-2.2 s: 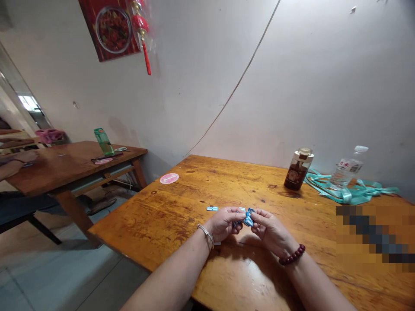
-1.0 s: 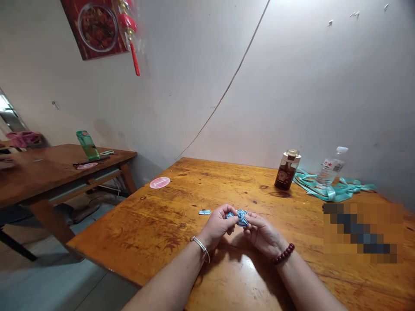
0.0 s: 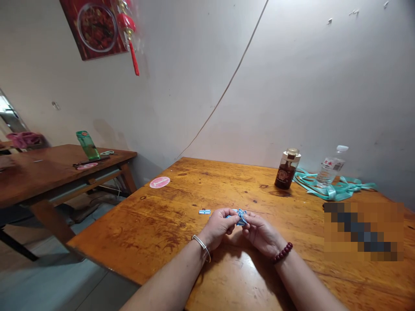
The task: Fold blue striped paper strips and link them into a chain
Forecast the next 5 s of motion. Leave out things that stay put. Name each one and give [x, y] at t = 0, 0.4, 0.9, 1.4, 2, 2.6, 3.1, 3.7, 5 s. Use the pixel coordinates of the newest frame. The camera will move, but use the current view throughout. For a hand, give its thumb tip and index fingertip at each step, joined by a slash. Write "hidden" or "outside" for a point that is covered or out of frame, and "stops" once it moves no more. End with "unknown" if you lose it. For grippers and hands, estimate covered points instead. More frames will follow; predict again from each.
blue striped folded paper chain: [241, 217] [241, 218] [239, 218] [241, 218] [234, 214] [238, 217] [238, 216] [230, 207] [221, 210]
blue striped paper strip: hidden hidden hidden hidden hidden hidden hidden [254, 223] [244, 213]
left hand: [241, 216]/[239, 221] [242, 217]/[241, 221] [241, 214]/[241, 222] [241, 215]/[241, 221] [236, 214]/[236, 211] [238, 215]/[236, 220] [239, 216]/[240, 221] [230, 207]/[229, 212] [223, 206]/[221, 200]
right hand: [245, 216]/[243, 214] [245, 215]/[243, 214] [244, 216]/[243, 215] [244, 216]/[242, 214] [246, 213]/[247, 215] [243, 215]/[241, 216] [242, 216]/[238, 205] [260, 223]/[259, 225] [246, 215]/[248, 217]

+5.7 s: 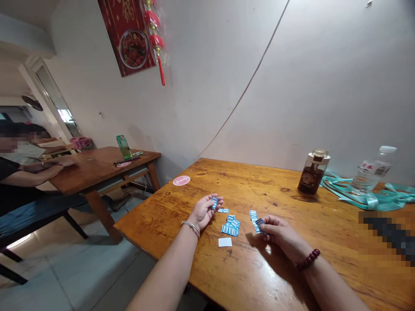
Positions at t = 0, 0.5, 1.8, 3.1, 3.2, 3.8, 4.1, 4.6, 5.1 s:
blue striped folded paper chain: [215, 203] [244, 208] [252, 217] [256, 217] [252, 218] [213, 198] [216, 201] [222, 205] [223, 207]
left hand: [217, 202]/[216, 196] [241, 200]/[246, 201] [254, 219]/[252, 206] [248, 211]/[251, 214] [254, 217]/[253, 219] [213, 195]/[212, 197] [217, 196]/[216, 200] [223, 201]/[221, 204] [225, 203]/[222, 206]
right hand: [262, 227]/[263, 226] [263, 220]/[264, 219] [261, 219]/[263, 220] [257, 218]/[261, 226] [254, 219]/[258, 227] [235, 230]/[233, 228] [235, 224]/[233, 226] [238, 225]/[238, 226] [244, 224]/[245, 227]

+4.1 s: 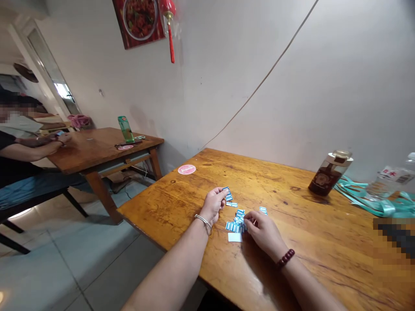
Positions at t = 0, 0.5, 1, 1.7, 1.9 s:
blue striped folded paper chain: [227, 194] [233, 200] [234, 202] [238, 205] [241, 207]
blue striped paper strip: [243, 225] [244, 223] [253, 225] [246, 217] [247, 213]
left hand: [229, 190]/[227, 193] [236, 196]/[232, 199] [237, 198]/[233, 201] [240, 202]/[238, 203] [242, 205]/[240, 207]
right hand: [246, 220]/[243, 222] [249, 221]/[248, 222] [255, 221]/[255, 224] [249, 218]/[251, 227] [253, 214]/[255, 222]

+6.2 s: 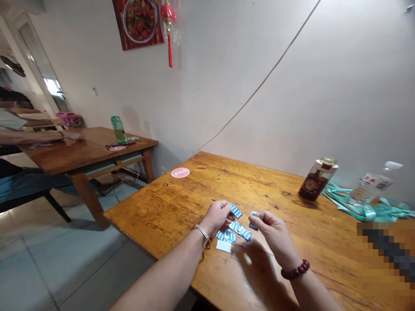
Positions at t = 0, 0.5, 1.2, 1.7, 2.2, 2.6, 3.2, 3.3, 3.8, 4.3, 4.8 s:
blue striped folded paper chain: [236, 211] [243, 224] [242, 220] [241, 218] [239, 214] [229, 204] [227, 204] [227, 204] [240, 219] stops
blue striped paper strip: [254, 221] [247, 229] [248, 234] [245, 232] [242, 229] [244, 213] [237, 221] [237, 221] hidden hidden hidden
blue striped paper strip: [246, 234] [246, 234] [246, 234] [246, 234] [246, 234] [246, 234] [242, 231] [244, 229] [250, 217] stops
left hand: [234, 205]/[234, 212] [247, 217]/[244, 226] [244, 215]/[244, 223] [244, 217]/[242, 219] [240, 210]/[239, 212] [228, 199]/[228, 201] [226, 198]/[226, 200] [227, 199]/[226, 201] [243, 212]/[240, 216] [245, 214]/[246, 219] [246, 215]/[245, 219]
right hand: [251, 216]/[252, 222] [247, 225]/[245, 221] [249, 224]/[250, 227] [246, 224]/[249, 226] [245, 222]/[247, 230] [246, 217]/[249, 225] [246, 233]/[249, 237] [245, 231]/[250, 236] [250, 222]/[251, 227] [248, 220]/[249, 223] [250, 221]/[249, 212]

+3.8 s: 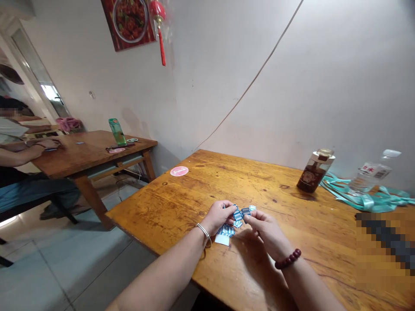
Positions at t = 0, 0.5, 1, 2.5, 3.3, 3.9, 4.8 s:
blue striped folded paper chain: [237, 213] [238, 213] [239, 212] [250, 206] [249, 208] [248, 208] [247, 213]
blue striped paper strip: [246, 212] [245, 213] [245, 212] [256, 207] [255, 209] [252, 209] [254, 217]
left hand: [239, 207]/[237, 211] [241, 209]/[242, 213] [242, 210]/[241, 214] [256, 210]/[255, 213] [258, 216]/[256, 215] [256, 217]/[254, 215] [257, 224]/[258, 222]
right hand: [246, 216]/[247, 221] [244, 214]/[245, 217] [245, 215]/[245, 207] [257, 211]/[259, 216] [257, 212]/[254, 209] [257, 213]/[253, 215] [258, 214]/[252, 214]

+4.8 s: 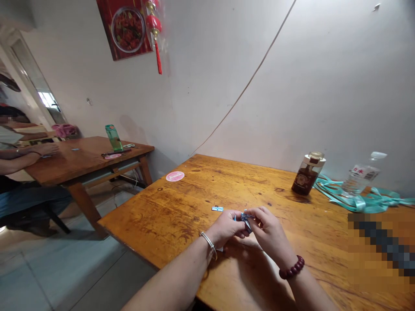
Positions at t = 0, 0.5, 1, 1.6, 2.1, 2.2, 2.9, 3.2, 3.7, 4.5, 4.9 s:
blue striped folded paper chain: [240, 218] [242, 222] [241, 215] [232, 204] [211, 191] [211, 191] [213, 192] [213, 192] [211, 193] [221, 199] [240, 219]
blue striped paper strip: [246, 221] [249, 222] [246, 215] [254, 212] [240, 237] [240, 235] hidden hidden hidden hidden hidden
blue striped paper strip: hidden hidden hidden hidden [215, 235] [215, 235] [215, 235] [214, 235] [214, 240] [227, 225] [247, 218]
left hand: [251, 228]/[252, 227] [251, 232]/[254, 231] [247, 221]/[247, 220] [234, 203]/[236, 205] [213, 190]/[214, 190] [213, 191]/[214, 190] [214, 191]/[216, 191] [215, 192]/[216, 191] [213, 192]/[214, 191] [223, 198]/[224, 199] [245, 222]/[245, 225]
right hand: [250, 218]/[245, 218] [251, 221]/[247, 218] [250, 217]/[253, 222] [258, 210]/[259, 214] [243, 230]/[241, 231] [243, 230]/[239, 228] [227, 237]/[223, 236] [220, 240]/[215, 234] [221, 241]/[215, 239] [230, 221]/[230, 224] [247, 224]/[251, 228]

